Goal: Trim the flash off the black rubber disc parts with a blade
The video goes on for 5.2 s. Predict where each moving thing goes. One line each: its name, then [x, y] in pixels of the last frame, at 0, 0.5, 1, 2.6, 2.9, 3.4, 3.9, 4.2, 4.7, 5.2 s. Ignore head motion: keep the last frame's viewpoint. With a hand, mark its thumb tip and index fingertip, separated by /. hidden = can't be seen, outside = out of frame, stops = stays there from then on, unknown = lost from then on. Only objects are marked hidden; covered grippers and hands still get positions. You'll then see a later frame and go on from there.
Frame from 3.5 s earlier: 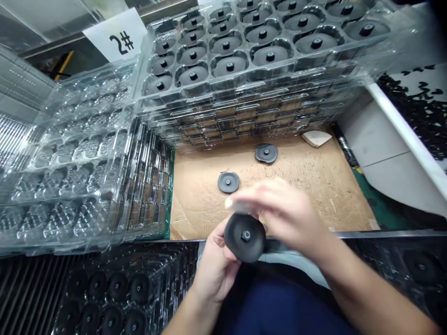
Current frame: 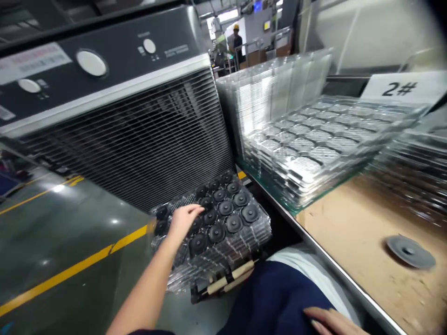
white wedge-shaped pad: hidden outside outside outside outside [432, 253] [433, 273] outside [446, 256] [441, 300]
black rubber disc: hidden hidden hidden outside [427, 257] [434, 261] outside outside outside outside
left hand: [204, 208]/[203, 205] [179, 206]/[178, 200] [332, 235]/[368, 241] outside [419, 244]/[421, 250] [438, 249]/[424, 247] outside/[443, 248] outside outside outside

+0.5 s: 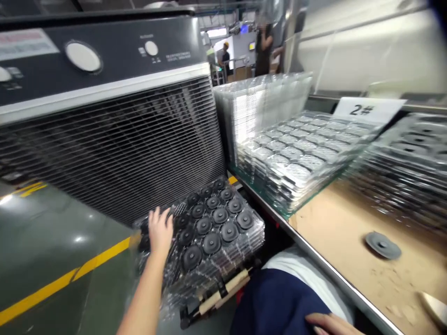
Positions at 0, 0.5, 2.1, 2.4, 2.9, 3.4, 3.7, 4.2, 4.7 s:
white wedge-shaped pad: [436, 309] [436, 309] [436, 309] [430, 301] [404, 247] [409, 265] outside [416, 249] [412, 290]
black rubber disc: hidden hidden outside [402, 251] [409, 254] [420, 246] outside [426, 258] [441, 255]
left hand: [172, 216]/[170, 210] [326, 238]/[359, 240] outside [396, 240]/[396, 245] [411, 243]/[399, 242] [432, 247]/[414, 242] outside/[440, 249] [424, 250]/[421, 259] [426, 237]/[427, 246]

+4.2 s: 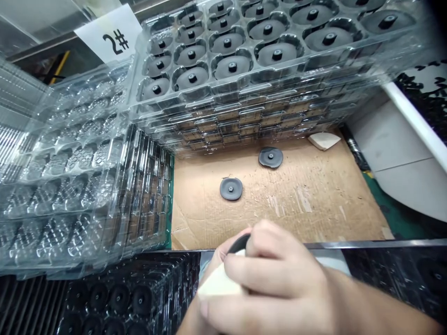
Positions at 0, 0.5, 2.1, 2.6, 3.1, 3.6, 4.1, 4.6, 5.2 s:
white wedge-shaped pad: [220, 282] [264, 207] [206, 226] [243, 280] [258, 221] [258, 235] [258, 261] [232, 279] [279, 219]
black rubber disc: [239, 246] [241, 234] hidden [222, 246] [219, 234] [227, 230] [236, 252] [242, 288] [248, 266]
left hand: [228, 258]/[242, 231] [221, 240]/[236, 213] [233, 259]/[230, 219] [224, 255]/[214, 216] [207, 243]/[205, 211] [224, 242]/[220, 212] [244, 267]/[227, 223] [249, 267]/[246, 247] [249, 272]/[252, 235]
right hand: [240, 291]/[217, 282] [272, 215]/[263, 203] [227, 258]/[205, 240] [258, 275]/[236, 267] [258, 221]/[248, 215] [237, 264]/[210, 252] [265, 262]/[244, 259] [246, 275]/[224, 288] [281, 228]/[267, 212]

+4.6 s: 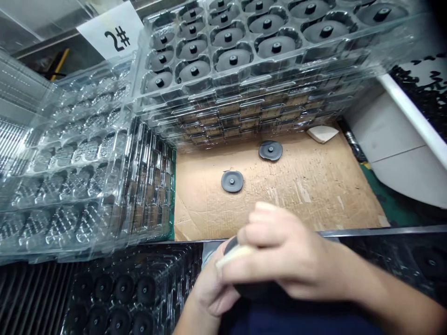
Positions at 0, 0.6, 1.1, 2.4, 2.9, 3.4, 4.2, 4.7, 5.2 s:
white wedge-shaped pad: [234, 256] [278, 204] [254, 219] [261, 258] [267, 203] [259, 242] [299, 220] [220, 220] [247, 199]
black rubber disc: [243, 265] [249, 247] [244, 237] [241, 239] [247, 250] [262, 267] [244, 239] [241, 239] [239, 239]
left hand: [250, 247]/[247, 230] [250, 250]/[252, 220] [237, 236]/[239, 210] [234, 241]/[236, 212] [227, 257]/[245, 217] [248, 261]/[267, 224] [245, 257]/[237, 209] unknown
right hand: [247, 247]/[227, 264] [280, 212]/[267, 197] [271, 229]/[245, 228] [263, 255]/[245, 255] [274, 200]/[257, 195] [291, 254]/[256, 259] [306, 214]/[290, 201] [244, 240]/[221, 227] [259, 200]/[241, 201]

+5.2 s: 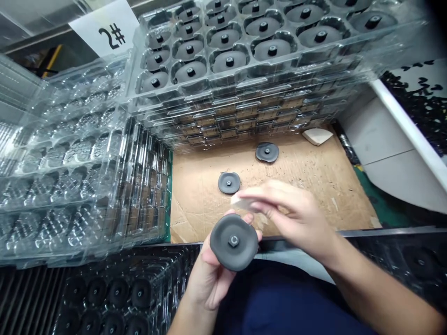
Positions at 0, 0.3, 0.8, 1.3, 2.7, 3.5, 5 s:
white wedge-shaped pad: [242, 202] [249, 203] [259, 206] [255, 229] [211, 266] [277, 194] [277, 194]
black rubber disc: [234, 242] [232, 239] [233, 244] [227, 241] hidden [245, 252] outside
left hand: [216, 249]/[236, 212] [208, 250]/[232, 215] [216, 258]/[231, 215] [209, 255]/[222, 218] [226, 256]/[242, 223] [255, 282]/[210, 218] unknown
right hand: [255, 203]/[237, 203] [258, 236]/[250, 239] [263, 218]/[243, 210] [258, 224]/[249, 222] [231, 260]/[206, 262] [271, 219]/[257, 219] outside

